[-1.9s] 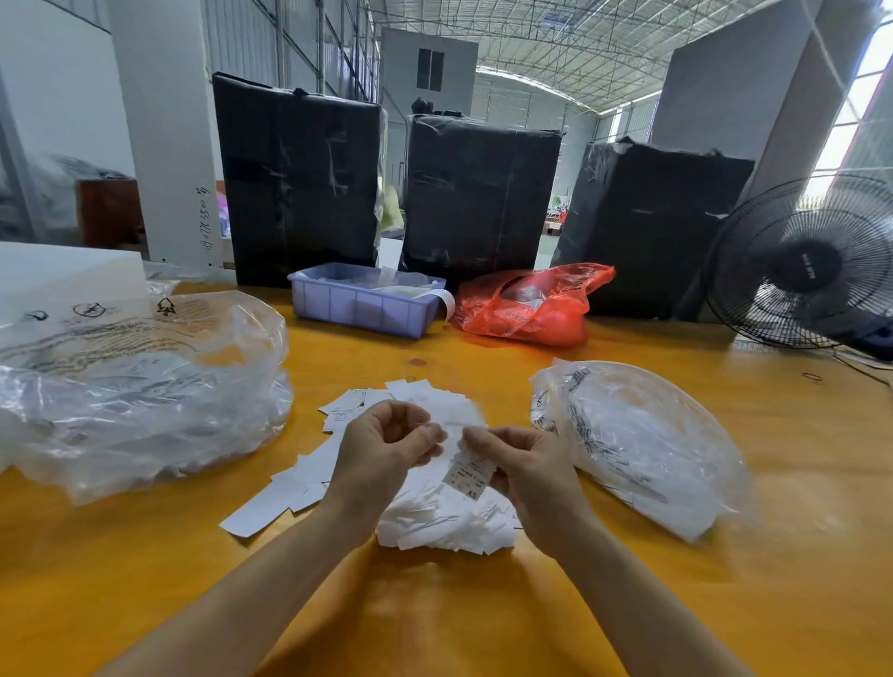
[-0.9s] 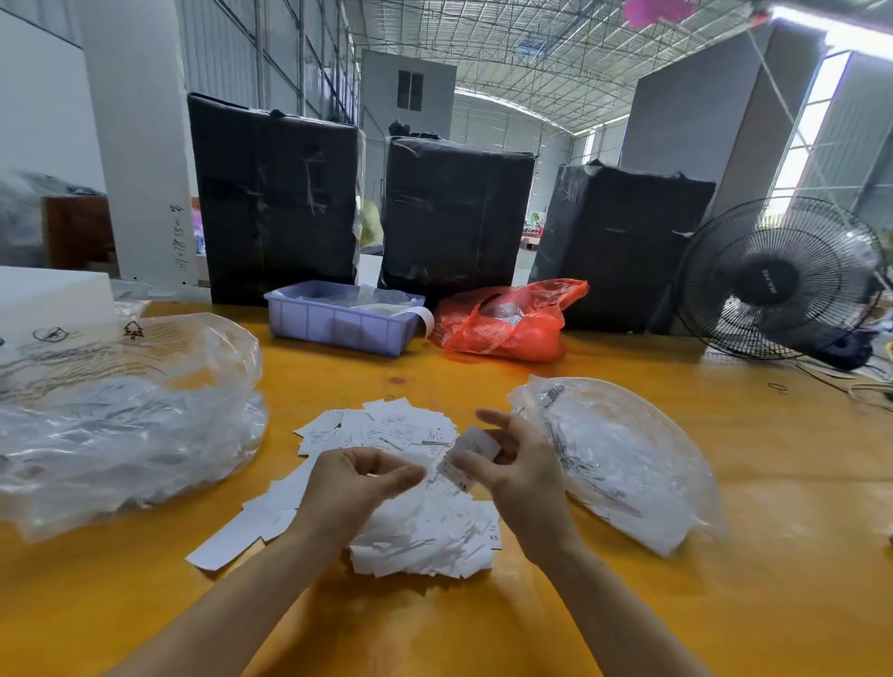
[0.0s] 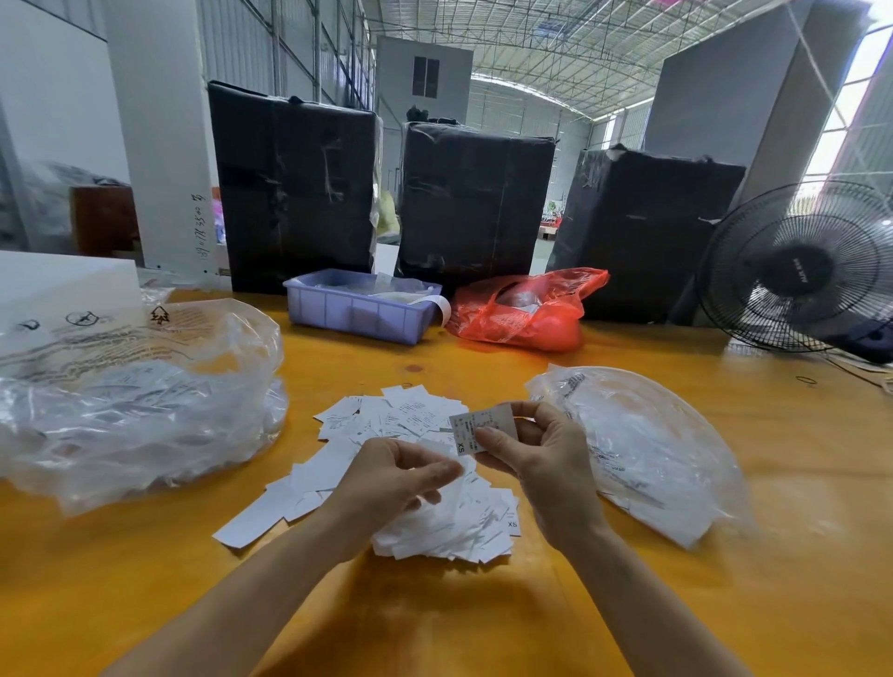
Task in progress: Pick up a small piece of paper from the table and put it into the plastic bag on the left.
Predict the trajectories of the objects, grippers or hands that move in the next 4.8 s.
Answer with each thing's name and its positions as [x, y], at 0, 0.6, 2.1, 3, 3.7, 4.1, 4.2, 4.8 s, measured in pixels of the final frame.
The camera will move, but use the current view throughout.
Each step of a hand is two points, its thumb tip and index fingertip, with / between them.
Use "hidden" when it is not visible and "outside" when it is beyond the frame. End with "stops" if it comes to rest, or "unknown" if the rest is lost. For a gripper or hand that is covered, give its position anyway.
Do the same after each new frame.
small white paper label: [481, 429] [475, 434] [480, 425] [464, 451] [475, 439] [469, 459] [467, 464] [439, 480]
left hand: [463, 467]/[459, 473] [466, 470]/[461, 476] [452, 458]/[455, 464] [445, 449]/[447, 459] [452, 455]/[455, 464] [446, 452]/[448, 462] [446, 451]/[448, 460] [447, 440]/[455, 467]
right hand: [474, 431]/[489, 412] [469, 435]/[484, 419] [481, 425]/[483, 419] [468, 458]/[471, 452] [474, 443]/[482, 441] [459, 475]/[465, 464] [458, 481]/[464, 468] [450, 465]/[451, 427]

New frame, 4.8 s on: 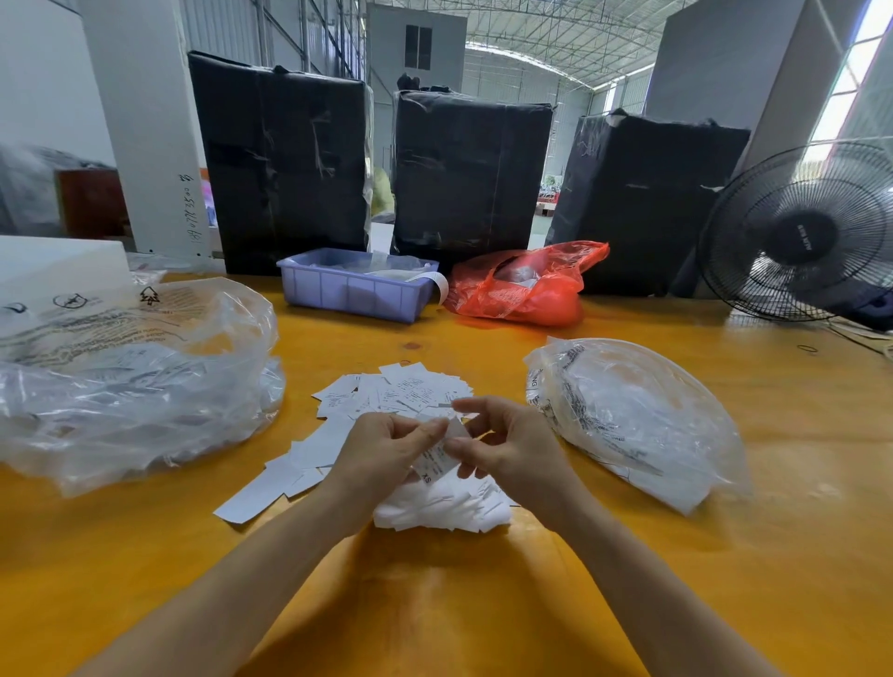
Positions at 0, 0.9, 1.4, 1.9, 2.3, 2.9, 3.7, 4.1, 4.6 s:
small white paper label: [438, 454] [445, 430] [340, 337] hidden hidden hidden hidden hidden hidden
small clear plastic sleeve: [437, 451] [446, 423] [342, 332] hidden hidden hidden hidden hidden hidden
left hand: [445, 414]/[453, 440] [431, 425]/[427, 436] [320, 330]/[323, 349] [122, 364]/[107, 345] [237, 329]/[232, 300] [443, 407]/[426, 381] [375, 429]/[353, 414] [384, 440]/[369, 413] [390, 418]/[383, 409]
right hand: [448, 438]/[449, 401] [467, 425]/[473, 410] [536, 380]/[529, 366] [614, 403]/[628, 419] [626, 396]/[623, 406] [523, 388]/[532, 384] [400, 447]/[420, 417] [389, 459]/[416, 447] [428, 422]/[429, 431]

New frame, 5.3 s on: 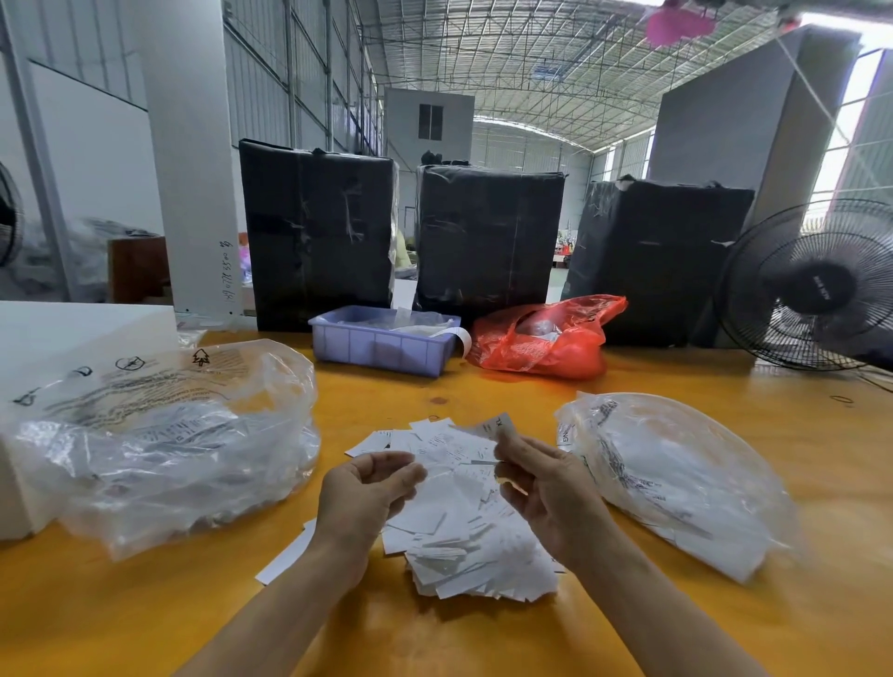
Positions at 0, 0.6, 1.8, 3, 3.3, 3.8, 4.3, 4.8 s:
small white paper label: [490, 430] [476, 468] [474, 529] [459, 510] [447, 511] [449, 512] [461, 488] [431, 455]
small clear plastic sleeve: hidden hidden [446, 458] [396, 447] [397, 448] [418, 449] [443, 470] [431, 455]
left hand: [424, 470]/[414, 458] [431, 470]/[419, 454] [436, 455]/[438, 463] [415, 453]/[404, 452] [416, 452]/[409, 450] [435, 468]/[436, 463] [447, 476]/[443, 465] [456, 477]/[443, 466]
right hand: [493, 444]/[487, 440] [492, 448]/[488, 446] [431, 488]/[439, 501] [442, 482]/[451, 487] [437, 480]/[446, 487] [435, 481]/[448, 490] [438, 486]/[475, 435] [457, 490]/[447, 474]

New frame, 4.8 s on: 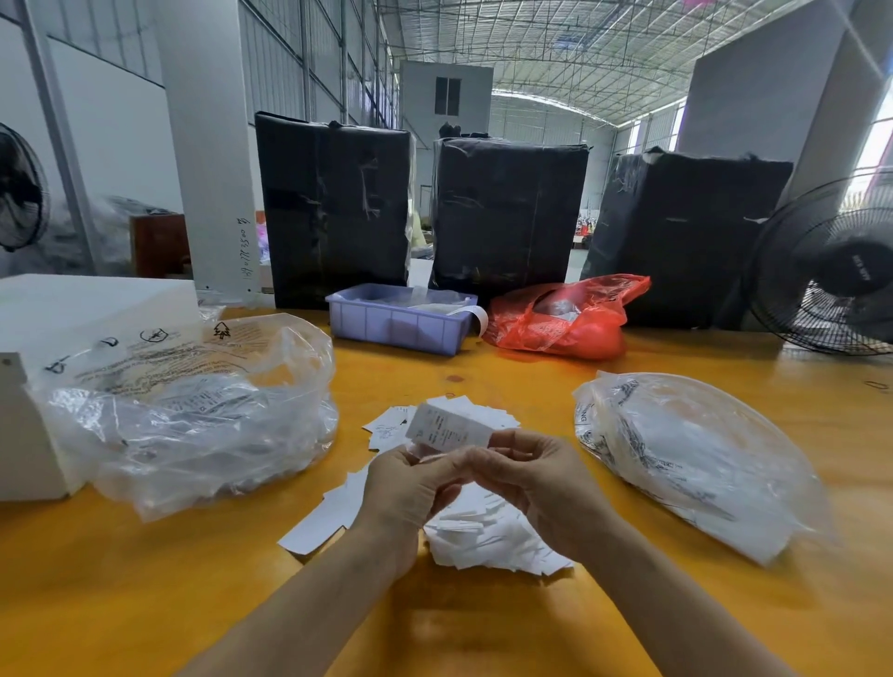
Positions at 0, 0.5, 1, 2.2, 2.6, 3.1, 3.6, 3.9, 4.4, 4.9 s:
small white paper label: [449, 430] [479, 472] [296, 347] hidden hidden hidden hidden hidden hidden hidden
small white paper label: hidden hidden hidden hidden hidden hidden hidden [457, 489] [492, 454] [513, 463]
small clear plastic sleeve: [449, 430] [479, 469] [296, 344] hidden hidden hidden hidden hidden hidden hidden
left hand: [474, 452]/[461, 441] [463, 449]/[462, 463] [287, 362]/[285, 359] [498, 477]/[476, 422] [475, 495]/[459, 459] [424, 442]/[414, 444] [407, 435]/[392, 428] [411, 443]/[404, 427] [442, 440]/[444, 442] [463, 447]/[458, 450]
right hand: [476, 464]/[466, 449] [493, 440]/[487, 441] [697, 422]/[697, 428] [472, 474]/[485, 508] [494, 440]/[490, 448] [448, 500]/[458, 445] [414, 495]/[440, 477] [465, 472]/[488, 502] [490, 477]/[475, 455] [508, 477]/[512, 469]

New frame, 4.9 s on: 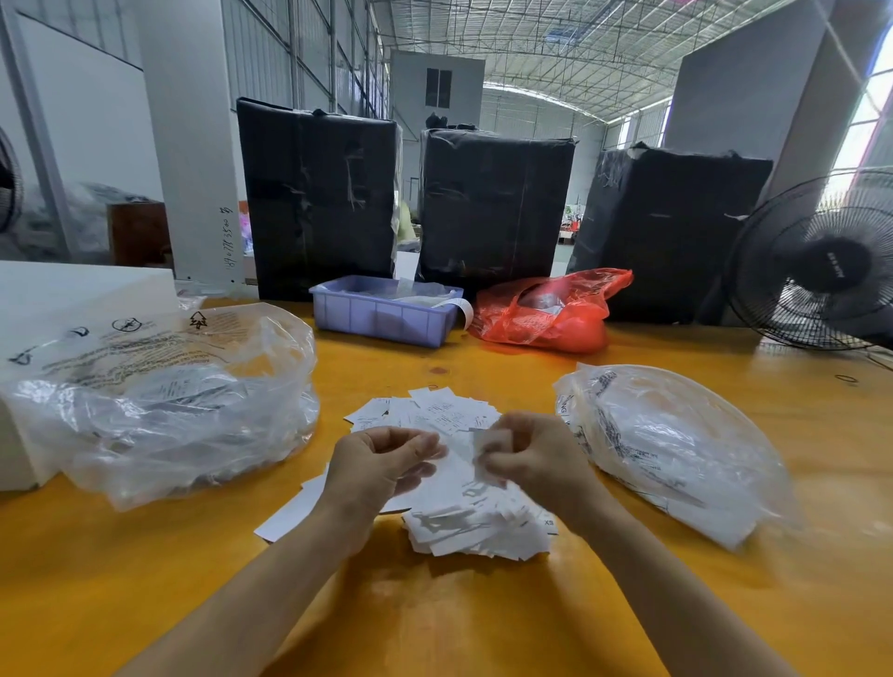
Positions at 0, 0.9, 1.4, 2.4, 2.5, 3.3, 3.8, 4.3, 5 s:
small white paper label: [490, 452] [478, 429] [478, 425] [490, 415] [479, 425] [460, 469] [478, 448] [476, 448] [452, 454]
small clear plastic sleeve: hidden hidden hidden hidden hidden [447, 470] [444, 476] [434, 484] [448, 458]
left hand: [440, 436]/[436, 440] [453, 444]/[451, 452] [459, 449]/[463, 460] [453, 451]/[460, 459] [455, 450]/[461, 461] [441, 441]/[446, 463] [443, 448]/[446, 463] [449, 445]/[456, 465] [446, 437]/[449, 454]
right hand: [485, 466]/[489, 458] [483, 411]/[487, 407] [482, 408]/[487, 405] [497, 396]/[504, 395] [484, 407]/[491, 405] [454, 460]/[462, 442] [462, 439]/[476, 420] [459, 441]/[469, 422] [453, 451]/[471, 415]

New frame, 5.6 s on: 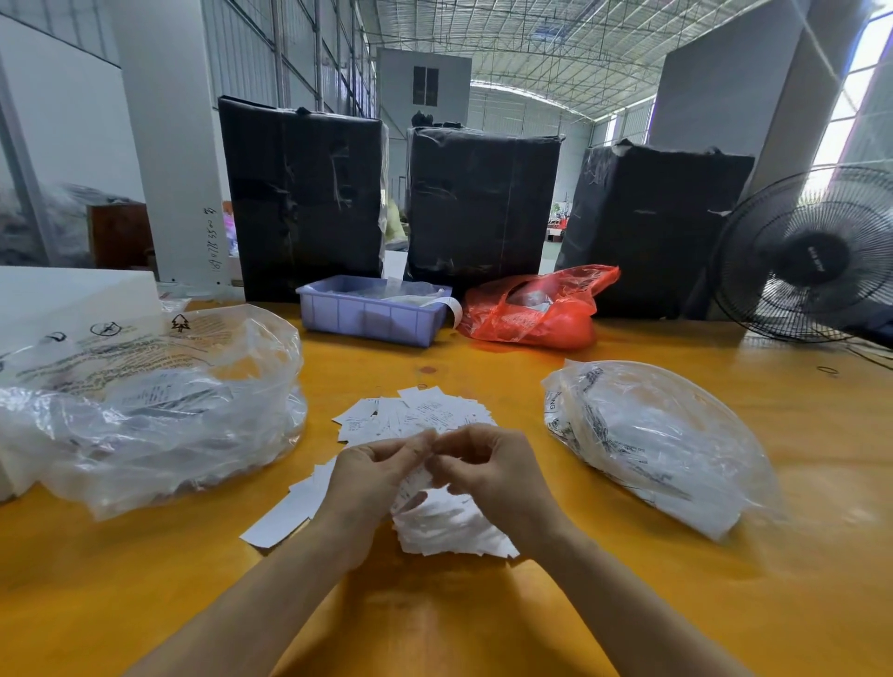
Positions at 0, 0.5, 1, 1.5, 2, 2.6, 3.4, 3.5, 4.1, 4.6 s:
small white paper label: [413, 483] [417, 435] hidden hidden hidden hidden hidden hidden hidden hidden
small white paper label: hidden hidden hidden hidden hidden hidden hidden [412, 501] [456, 445] [471, 424]
small clear plastic sleeve: [416, 477] [418, 431] hidden hidden hidden hidden hidden hidden hidden hidden
small clear plastic sleeve: hidden hidden hidden [459, 417] [430, 447] [443, 444] hidden hidden hidden hidden
left hand: [438, 434]/[446, 449] [406, 425]/[410, 435] [200, 358]/[174, 363] [418, 391]/[405, 399] [425, 437]/[427, 429] [423, 447]/[414, 447] [388, 420]/[386, 424] [389, 424]/[385, 427] [410, 432]/[408, 439] [427, 449]/[424, 448]
right hand: [425, 459]/[425, 452] [541, 391]/[540, 382] [653, 429]/[653, 455] [448, 449]/[452, 456] [432, 448]/[430, 464] [464, 424]/[461, 439] [411, 496]/[415, 472] [406, 492]/[413, 490] [453, 455]/[453, 435] [468, 430]/[466, 420]

